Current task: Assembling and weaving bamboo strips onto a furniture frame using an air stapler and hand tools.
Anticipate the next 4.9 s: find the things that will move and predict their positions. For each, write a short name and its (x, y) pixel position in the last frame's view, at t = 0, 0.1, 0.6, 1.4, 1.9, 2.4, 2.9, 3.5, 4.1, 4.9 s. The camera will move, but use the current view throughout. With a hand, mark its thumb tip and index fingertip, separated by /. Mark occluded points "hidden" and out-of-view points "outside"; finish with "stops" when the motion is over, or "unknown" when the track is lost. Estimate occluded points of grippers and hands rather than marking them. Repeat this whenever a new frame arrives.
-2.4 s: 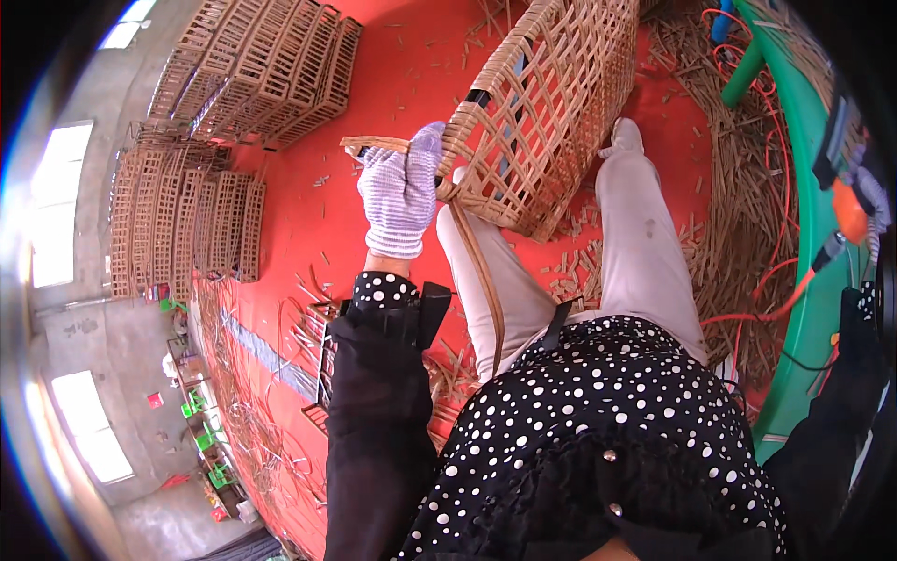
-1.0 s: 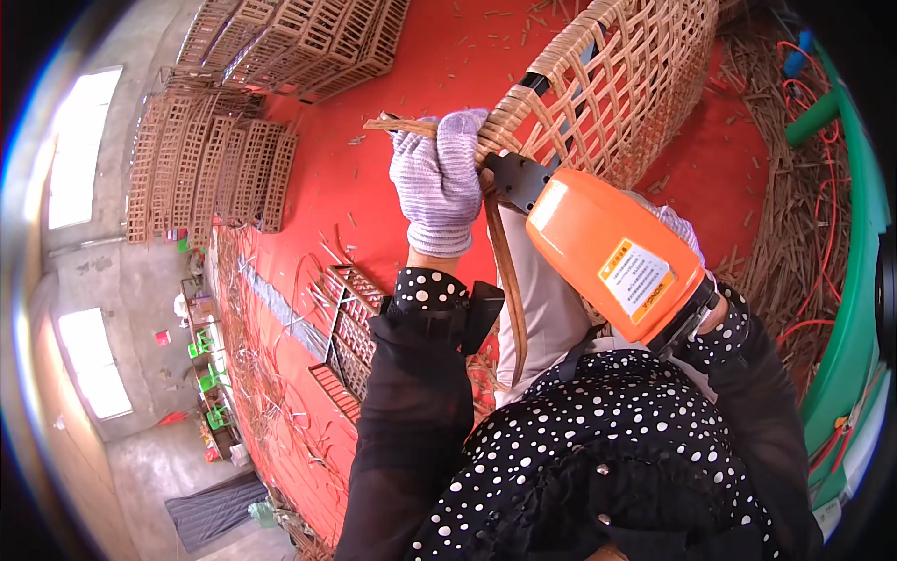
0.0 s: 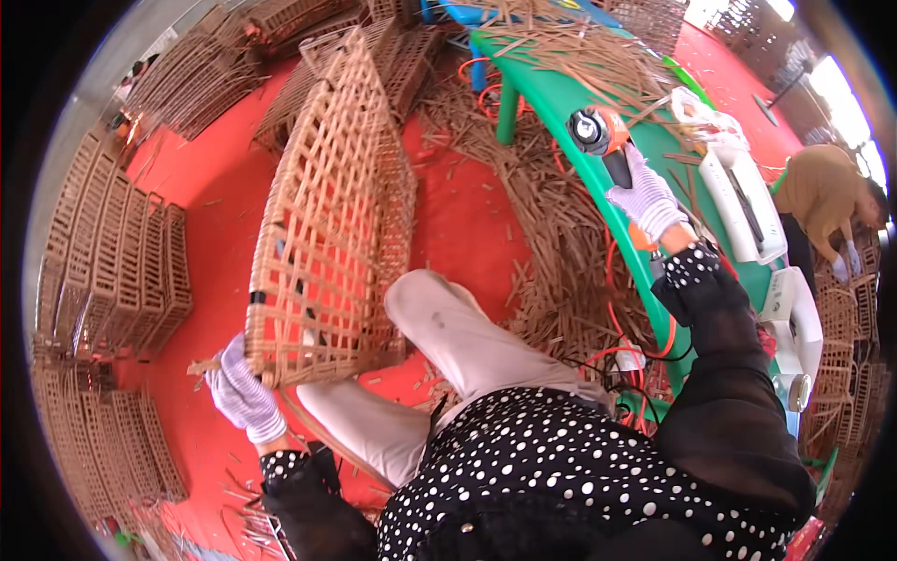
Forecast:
woven bamboo furniture frame: (334, 231) (342, 222) (357, 218) (279, 310) (260, 318) (263, 349) (263, 349) (302, 284) (300, 357) (325, 321)
orange air stapler: (611, 151) (635, 151) (604, 185) stops
red-handled pruning shears: (709, 280) (709, 280) (709, 280) (421, 213) (290, 327) (350, 200) hidden hidden hidden hidden
long bamboo strip: (334, 446) (335, 437) (347, 409) (303, 362) (304, 363) (341, 421) (366, 492) (424, 391) (168, 337) (322, 449)
left hand: (237, 354)/(238, 339) (235, 349)/(242, 337) (277, 350)/(274, 318) (364, 382)/(344, 364) (366, 388)/(343, 368) (296, 420)/(289, 395) (315, 429)/(354, 432) (301, 337)/(274, 333) (325, 436)/(313, 410) (345, 394)/(342, 383)
right hand: (609, 185)/(630, 140) (630, 186)/(650, 154) (716, 237)/(726, 220) (490, 179)/(461, 140) (343, 292)/(289, 262) (396, 194)/(392, 145) (485, 234)/(452, 185) (325, 381)/(336, 384) (230, 360)/(269, 398) (319, 490)/(332, 484)

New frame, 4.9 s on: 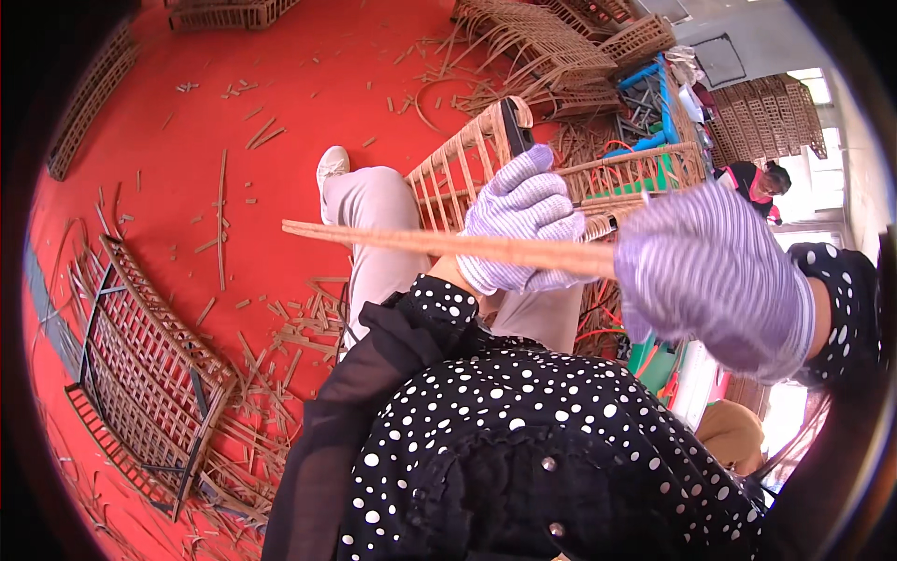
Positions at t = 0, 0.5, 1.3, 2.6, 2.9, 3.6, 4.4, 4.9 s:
woven bamboo furniture frame: (589, 182) (564, 173) (625, 180) (611, 217) (615, 227) (579, 233) (559, 241) (566, 245)
orange air stapler: (704, 292) (704, 292) (704, 292) (695, 299) (692, 317) (734, 253) (701, 234) (702, 247)
long bamboo strip: (491, 248) (516, 59) (517, 85) (507, 42) (533, 93) (567, 105) (583, 105) (589, 105)
left hand: (582, 237)/(578, 227) (516, 81)/(529, 81) (541, 151)/(553, 142) (515, 145)/(517, 132) (547, 165)/(563, 149) (569, 172)/(577, 160) (581, 177)/(582, 164) (581, 176)/(583, 165)
right hand: (631, 288)/(637, 294) (681, 14)/(660, 8) (561, 206)/(579, 159) (677, 308)/(691, 312) (688, 327)/(687, 316) (731, 319)/(714, 265) (705, 272)/(682, 270) (694, 255)/(673, 250)

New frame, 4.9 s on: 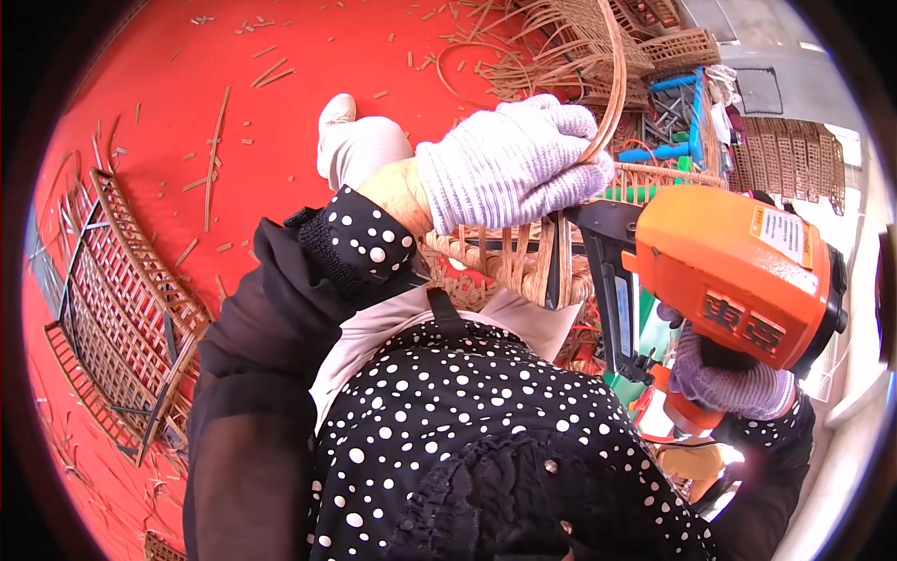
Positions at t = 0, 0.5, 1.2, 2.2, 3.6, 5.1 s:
woven bamboo furniture frame: (558, 241) (562, 218) (619, 216) (589, 173) (589, 173) (564, 158)
orange air stapler: (715, 297) (722, 293) (671, 321) (676, 314) stops
long bamboo strip: (614, 98) (563, 64) (504, 256) hidden (677, 207) hidden
left hand: (590, 178)/(594, 164) (582, 156)/(582, 145) (555, 190)/(535, 126) (559, 39)/(539, 37) (616, 313)/(599, 298) (497, 116)/(486, 90)
right hand: (696, 285)/(676, 277) (706, 333)/(692, 307) (669, 314)/(668, 313) (684, 349)/(701, 332) (659, 361)/(666, 292) (680, 350)/(677, 348)

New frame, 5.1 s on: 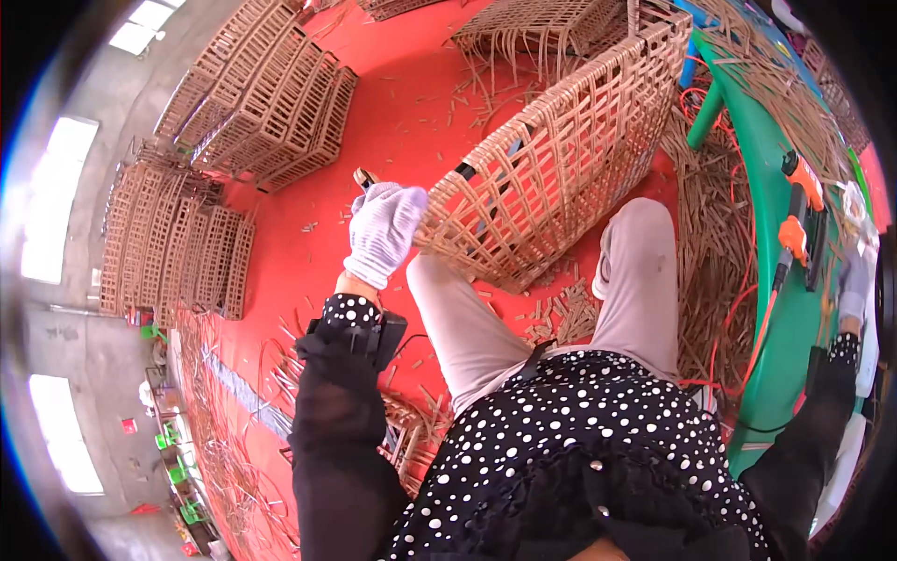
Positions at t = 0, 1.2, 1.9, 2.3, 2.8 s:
woven bamboo furniture frame: (554, 168) (541, 186) (557, 185) (543, 181) (574, 161)
metal scissors with yellow handles: hidden (513, 292) (519, 279) (507, 289) (561, 249)
left hand: (433, 216)/(423, 203) (418, 216)/(428, 221) (427, 235)/(433, 237) (411, 221)/(413, 221) (493, 219)/(454, 194)
right hand: (848, 251)/(846, 252) (497, 275)/(507, 289) (499, 275)/(505, 286) (486, 282)/(499, 308) (545, 246)/(552, 258)

